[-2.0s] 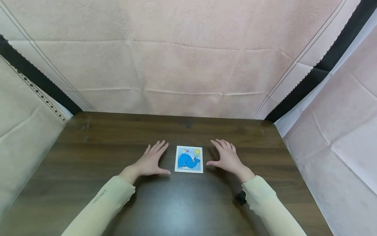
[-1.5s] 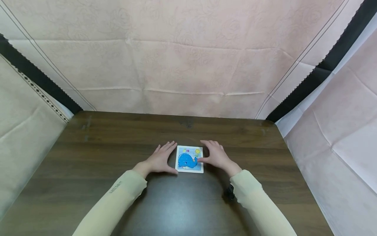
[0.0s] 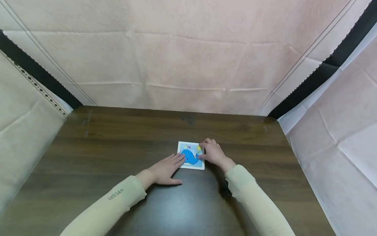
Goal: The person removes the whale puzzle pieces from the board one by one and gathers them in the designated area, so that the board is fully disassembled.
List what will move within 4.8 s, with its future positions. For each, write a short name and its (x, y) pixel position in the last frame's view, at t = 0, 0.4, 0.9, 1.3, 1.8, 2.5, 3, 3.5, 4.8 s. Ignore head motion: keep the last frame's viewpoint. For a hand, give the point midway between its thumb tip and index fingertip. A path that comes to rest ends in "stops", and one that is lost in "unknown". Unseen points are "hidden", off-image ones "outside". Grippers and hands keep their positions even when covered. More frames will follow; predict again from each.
yellow sun puzzle piece: (199, 148) (199, 148) (199, 148) (199, 148) (199, 148) (199, 147) (199, 147) (199, 147) (203, 139)
left hand: (184, 171) (185, 172) (187, 171) (188, 173) (192, 168) unknown
right hand: (197, 152) (197, 151) (197, 151) (197, 151) (197, 151) (197, 150) (198, 149) (197, 148) (202, 141)

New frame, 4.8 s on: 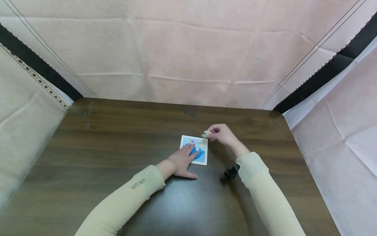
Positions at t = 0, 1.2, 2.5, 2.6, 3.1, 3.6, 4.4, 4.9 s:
yellow sun puzzle piece: (207, 134) (223, 141) hidden hidden (223, 141) stops
right hand: (205, 136) (222, 141) (205, 139) (202, 139) (197, 143) stops

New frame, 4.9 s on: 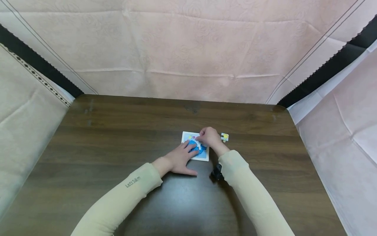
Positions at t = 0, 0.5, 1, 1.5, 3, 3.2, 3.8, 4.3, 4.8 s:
puzzle piece with purple spot: (195, 138) (196, 137) (196, 137) (196, 137) (207, 128) (211, 129) (222, 128) (226, 131) (223, 132)
right hand: (197, 139) (197, 139) (196, 139) (197, 139) (208, 129) (211, 130) (223, 129) (226, 131) (224, 133)

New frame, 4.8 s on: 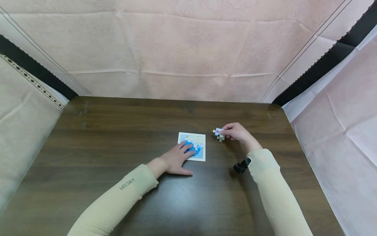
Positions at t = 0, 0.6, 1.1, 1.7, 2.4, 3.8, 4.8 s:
puzzle piece with purple spot: (219, 132) (219, 133) (225, 133) (230, 135) stops
right hand: (219, 133) (220, 133) (225, 133) (231, 136) (233, 136) (180, 136) (180, 136)

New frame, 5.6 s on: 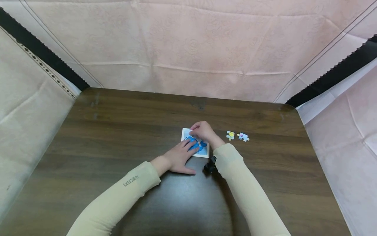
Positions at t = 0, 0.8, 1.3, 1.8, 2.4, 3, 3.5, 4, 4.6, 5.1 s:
light blue corner puzzle piece: (187, 133) (190, 132) (201, 130) (214, 131) (219, 133) stops
left hand: (197, 160) (196, 160) (197, 160) (197, 161) (197, 161) (197, 160) (195, 161) (195, 168) unknown
right hand: (188, 132) (190, 131) (201, 128) (215, 129) (220, 132) (220, 130) (212, 129) (200, 131) (189, 139) (188, 142)

